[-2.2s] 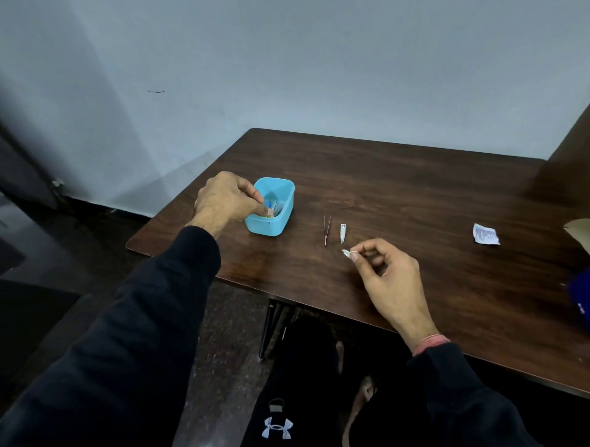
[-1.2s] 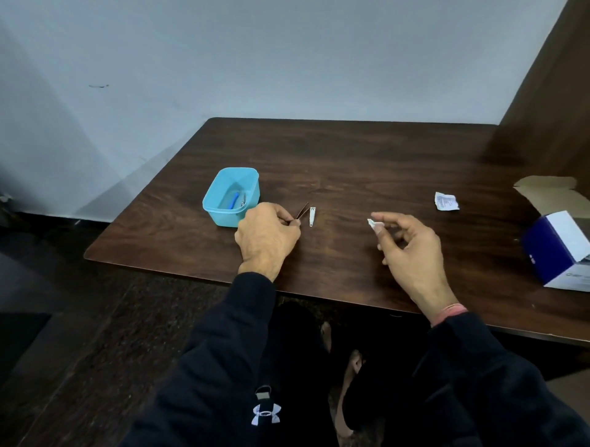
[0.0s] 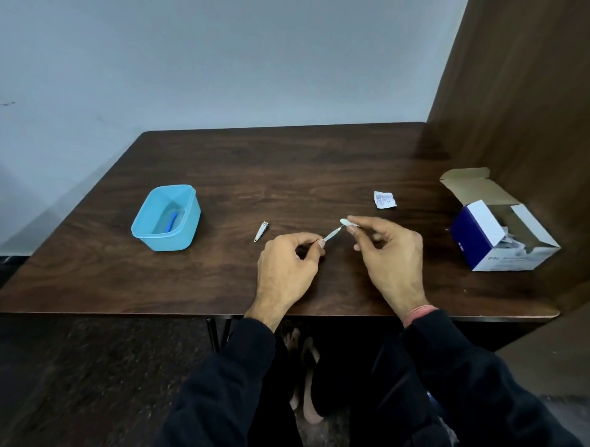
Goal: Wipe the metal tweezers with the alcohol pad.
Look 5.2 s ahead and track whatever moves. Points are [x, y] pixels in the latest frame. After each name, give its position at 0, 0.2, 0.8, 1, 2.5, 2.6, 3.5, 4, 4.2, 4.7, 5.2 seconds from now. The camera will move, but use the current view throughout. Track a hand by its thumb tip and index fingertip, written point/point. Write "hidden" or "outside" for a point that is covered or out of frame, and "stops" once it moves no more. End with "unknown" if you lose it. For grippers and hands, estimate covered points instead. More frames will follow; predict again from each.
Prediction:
small white alcohol pad: [347, 222] [333, 228] [341, 223] [339, 224] [339, 229] [338, 229] [339, 229] [338, 230] [336, 231] stops
right hand: [352, 229]/[352, 216] [340, 236]/[336, 228] [348, 233]/[346, 229] [346, 234]/[343, 230] [346, 239]/[344, 235] [346, 240]/[344, 235] [346, 241]/[344, 236] [344, 241]/[343, 237] stops

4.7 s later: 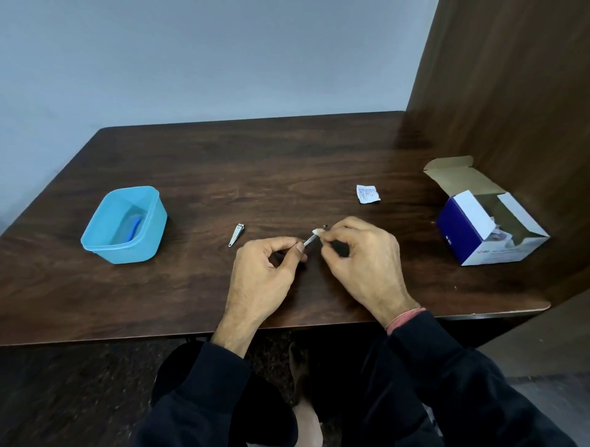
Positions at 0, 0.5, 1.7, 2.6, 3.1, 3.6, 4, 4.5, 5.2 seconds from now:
left hand: [298, 243]/[307, 253] [299, 245]/[307, 257] [296, 241]/[305, 251] [297, 242]/[306, 251] [296, 242]/[305, 251] [296, 242]/[305, 250] [296, 242]/[305, 250] [298, 243]/[307, 247] [305, 248]/[313, 241]

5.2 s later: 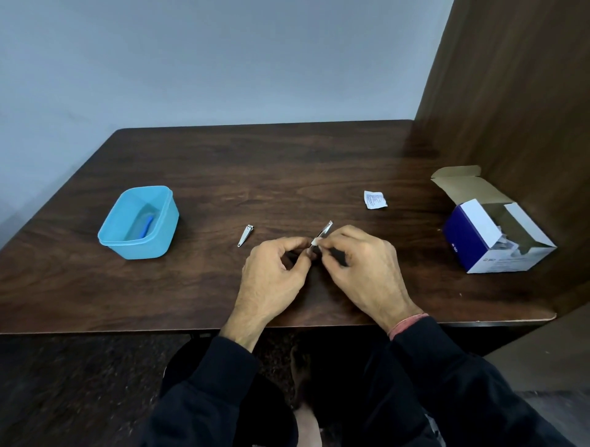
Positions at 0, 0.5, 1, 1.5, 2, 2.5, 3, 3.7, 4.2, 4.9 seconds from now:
small white alcohol pad: [316, 241] [318, 241] [315, 244] [318, 240] [327, 235] [317, 245] [319, 246] [321, 240] [317, 247] [319, 246]
right hand: [326, 250]/[320, 244] [325, 246]/[323, 241] [323, 249]/[322, 245] [326, 244]/[328, 241] [329, 238]/[333, 237] [323, 246]/[326, 243] [324, 246]/[327, 243] [327, 243]/[330, 241] [323, 248]/[325, 245] [325, 246]/[327, 245]

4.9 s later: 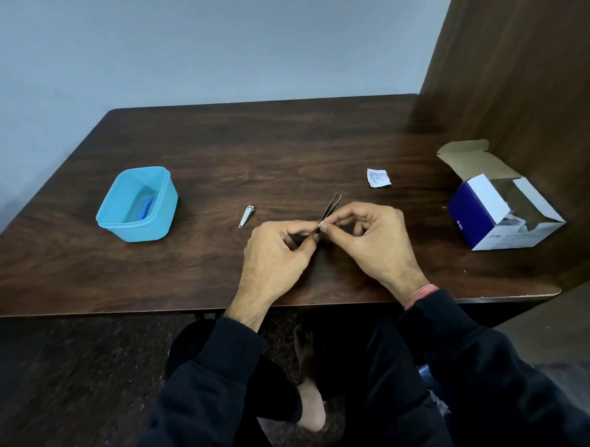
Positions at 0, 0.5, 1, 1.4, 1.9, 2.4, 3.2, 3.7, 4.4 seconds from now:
metal tweezers: [329, 209] [326, 212] [327, 207] [329, 215] [325, 217] [322, 216] [317, 215] [322, 213] [336, 223]
small white alcohol pad: [322, 226] [327, 220] [325, 211] [340, 201] [336, 203] [326, 210] [324, 209] [324, 211] [338, 218]
left hand: [317, 235]/[327, 223] [313, 233]/[324, 225] [309, 224]/[320, 219] [316, 230]/[331, 226] [314, 233]/[327, 243] [309, 228]/[320, 243] [296, 227]/[317, 228] [305, 224]/[323, 224] [317, 232]/[330, 242]
right hand: [328, 226]/[330, 225] [332, 224]/[334, 221] [332, 219]/[336, 217] [345, 208]/[347, 200] [342, 214]/[338, 205] [334, 222]/[327, 211] [334, 216]/[330, 208] [332, 215]/[331, 211] [343, 226]/[329, 212]

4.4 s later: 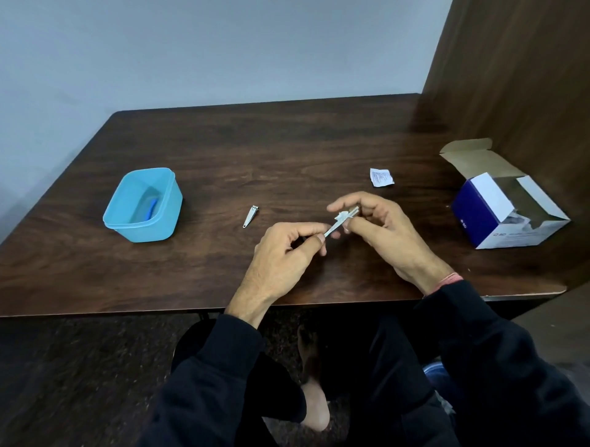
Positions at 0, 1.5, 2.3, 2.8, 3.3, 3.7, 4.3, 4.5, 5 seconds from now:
metal tweezers: [340, 222] [338, 212] [331, 209] [331, 209] [335, 211] [335, 212] [335, 218] stops
small white alcohol pad: [342, 217] [348, 206] [359, 200] [344, 211] [335, 222] [340, 215] [345, 213] [352, 207] [346, 212]
left hand: [321, 231]/[334, 240] [311, 226]/[321, 235] [322, 224]/[333, 233] [318, 222]/[331, 229] [325, 226]/[328, 247] [322, 224]/[332, 238] [324, 227]/[333, 238] stops
right hand: [347, 225]/[333, 211] [347, 213]/[340, 216] [364, 199]/[358, 203] [349, 207]/[348, 212] [339, 224]/[338, 220] [343, 215]/[344, 218] [348, 209]/[351, 211] [353, 206]/[357, 206] [348, 211]/[351, 210]

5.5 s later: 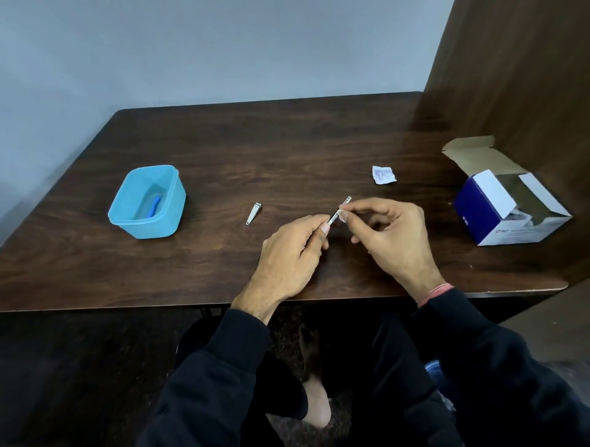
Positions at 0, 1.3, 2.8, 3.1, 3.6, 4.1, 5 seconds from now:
metal tweezers: [338, 212] [340, 207] [333, 225] [336, 224] [336, 224] [334, 221] [340, 212]
small white alcohol pad: [342, 215] [332, 226] [334, 221] [347, 214] [349, 212] [347, 210] [335, 220]
left hand: [322, 225]/[334, 230] [324, 232]/[343, 226] [321, 233]/[340, 247] [320, 237]/[336, 249] [321, 236]/[341, 246] [324, 233]/[343, 223] [326, 236]/[335, 234]
right hand: [347, 214]/[345, 210] [338, 226]/[340, 223] [342, 222]/[342, 221] [349, 214]/[352, 215] [350, 212]/[354, 213] [350, 210]/[353, 210] [338, 219]/[341, 220]

